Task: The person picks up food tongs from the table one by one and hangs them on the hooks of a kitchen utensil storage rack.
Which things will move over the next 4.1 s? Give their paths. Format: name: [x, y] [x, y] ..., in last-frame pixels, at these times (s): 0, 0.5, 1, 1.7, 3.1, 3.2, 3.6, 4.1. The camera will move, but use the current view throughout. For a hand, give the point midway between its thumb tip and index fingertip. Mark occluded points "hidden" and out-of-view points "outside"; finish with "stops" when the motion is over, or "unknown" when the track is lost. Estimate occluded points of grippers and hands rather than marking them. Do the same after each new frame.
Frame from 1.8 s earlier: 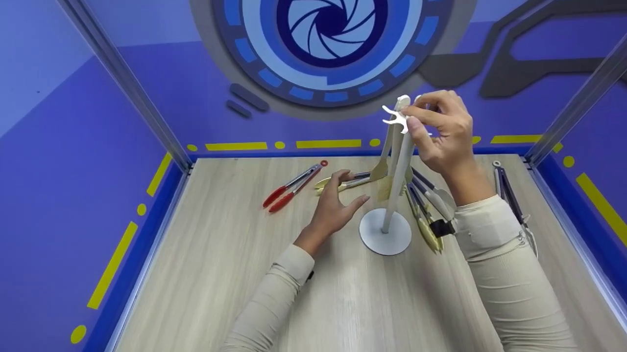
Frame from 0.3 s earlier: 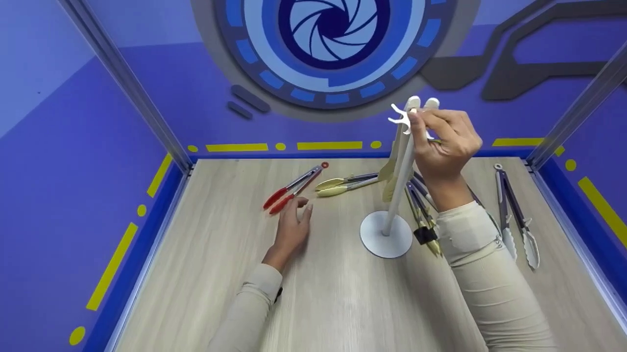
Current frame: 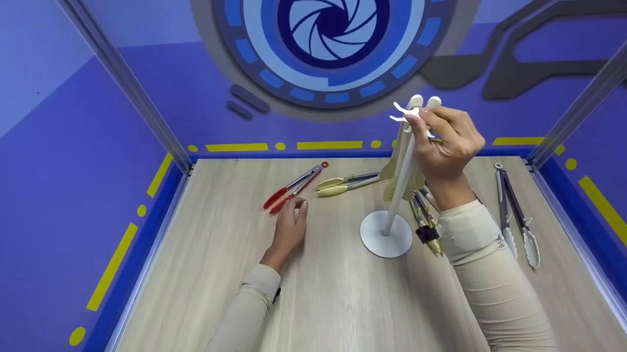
left hand: [310, 206] [306, 207] [306, 207] [296, 195] [293, 197] stops

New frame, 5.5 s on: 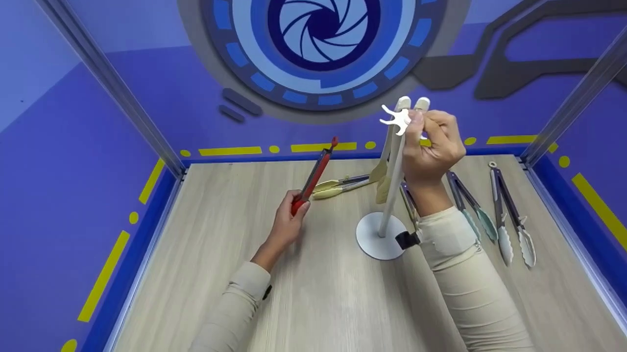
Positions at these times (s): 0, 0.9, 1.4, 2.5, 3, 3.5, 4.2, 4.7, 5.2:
red-tipped tongs: [312, 181] [331, 167] [342, 156] [351, 153] [352, 154] [352, 153] [346, 151] [353, 156] [367, 159]
left hand: [312, 203] [332, 190] [341, 182] [347, 180] [349, 180] [346, 178] [341, 175] [348, 181] [367, 190]

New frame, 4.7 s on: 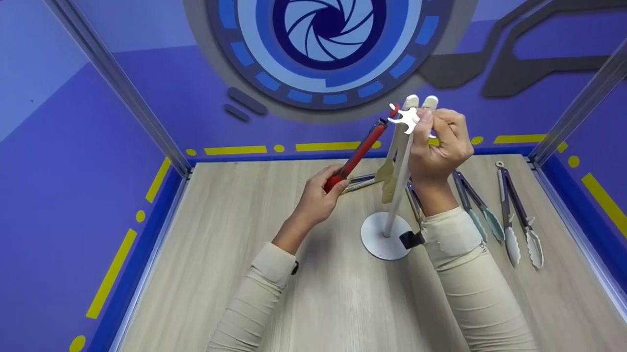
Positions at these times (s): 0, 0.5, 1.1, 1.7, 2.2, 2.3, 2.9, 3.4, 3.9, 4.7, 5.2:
red-tipped tongs: [359, 154] [373, 158] [377, 159] [373, 160] [380, 162] stops
yellow-tipped tongs: [356, 182] [356, 182] [356, 182] [356, 182] [356, 182] [356, 182] [356, 182] [356, 182] [349, 188] [347, 190] [345, 199]
left hand: [353, 180] [372, 189] [379, 191] [375, 187] [369, 189] [365, 191] [332, 205] [346, 198] [348, 190] [348, 193] [339, 197]
right hand: [428, 118] [428, 116] [424, 116] [420, 118] [417, 120] [414, 120] [409, 120] [417, 121] stops

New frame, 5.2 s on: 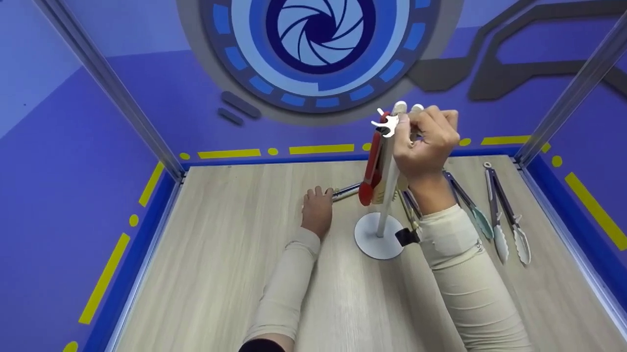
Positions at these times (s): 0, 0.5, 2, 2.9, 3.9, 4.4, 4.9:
yellow-tipped tongs: [338, 194] [326, 186] [327, 172] [347, 163] [350, 164] [350, 164] [353, 168]
left hand: [333, 198] [315, 203] [325, 200] [341, 195] [345, 196] [347, 197] [353, 202]

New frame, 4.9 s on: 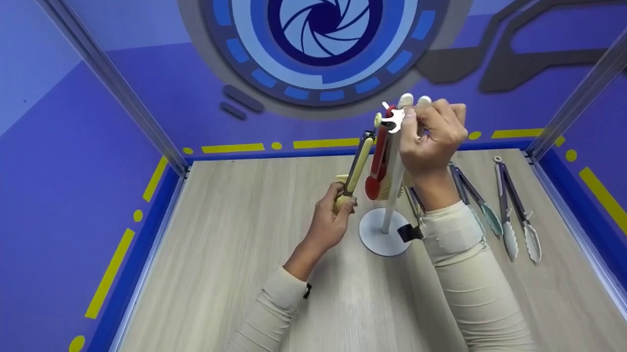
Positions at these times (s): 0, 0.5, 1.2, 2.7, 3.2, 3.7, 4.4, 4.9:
yellow-tipped tongs: [358, 166] [369, 171] [377, 171] [377, 174] [382, 175] [384, 209] stops
left hand: [358, 199] [369, 204] [383, 201] [380, 199] [378, 199] [338, 214] [338, 179] [416, 135]
right hand: [415, 117] [412, 119] [413, 117] [416, 123] [453, 120] [488, 161] [492, 192] [486, 197]

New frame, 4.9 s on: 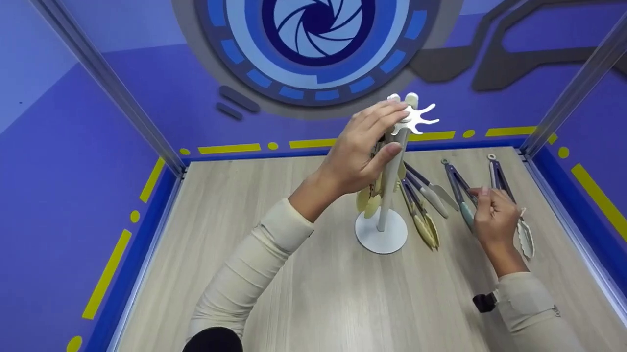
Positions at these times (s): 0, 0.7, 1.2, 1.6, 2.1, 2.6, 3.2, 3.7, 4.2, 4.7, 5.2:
yellow-tipped tongs: [418, 211] [418, 211] [412, 200] [412, 200] [413, 199] [412, 198] [412, 197] [416, 203] [424, 194] [432, 171] [442, 152]
right hand: [479, 193] [448, 201] [423, 207] [418, 210] [420, 211] [419, 212] [418, 216] [423, 219] [433, 212] [439, 191] [446, 174]

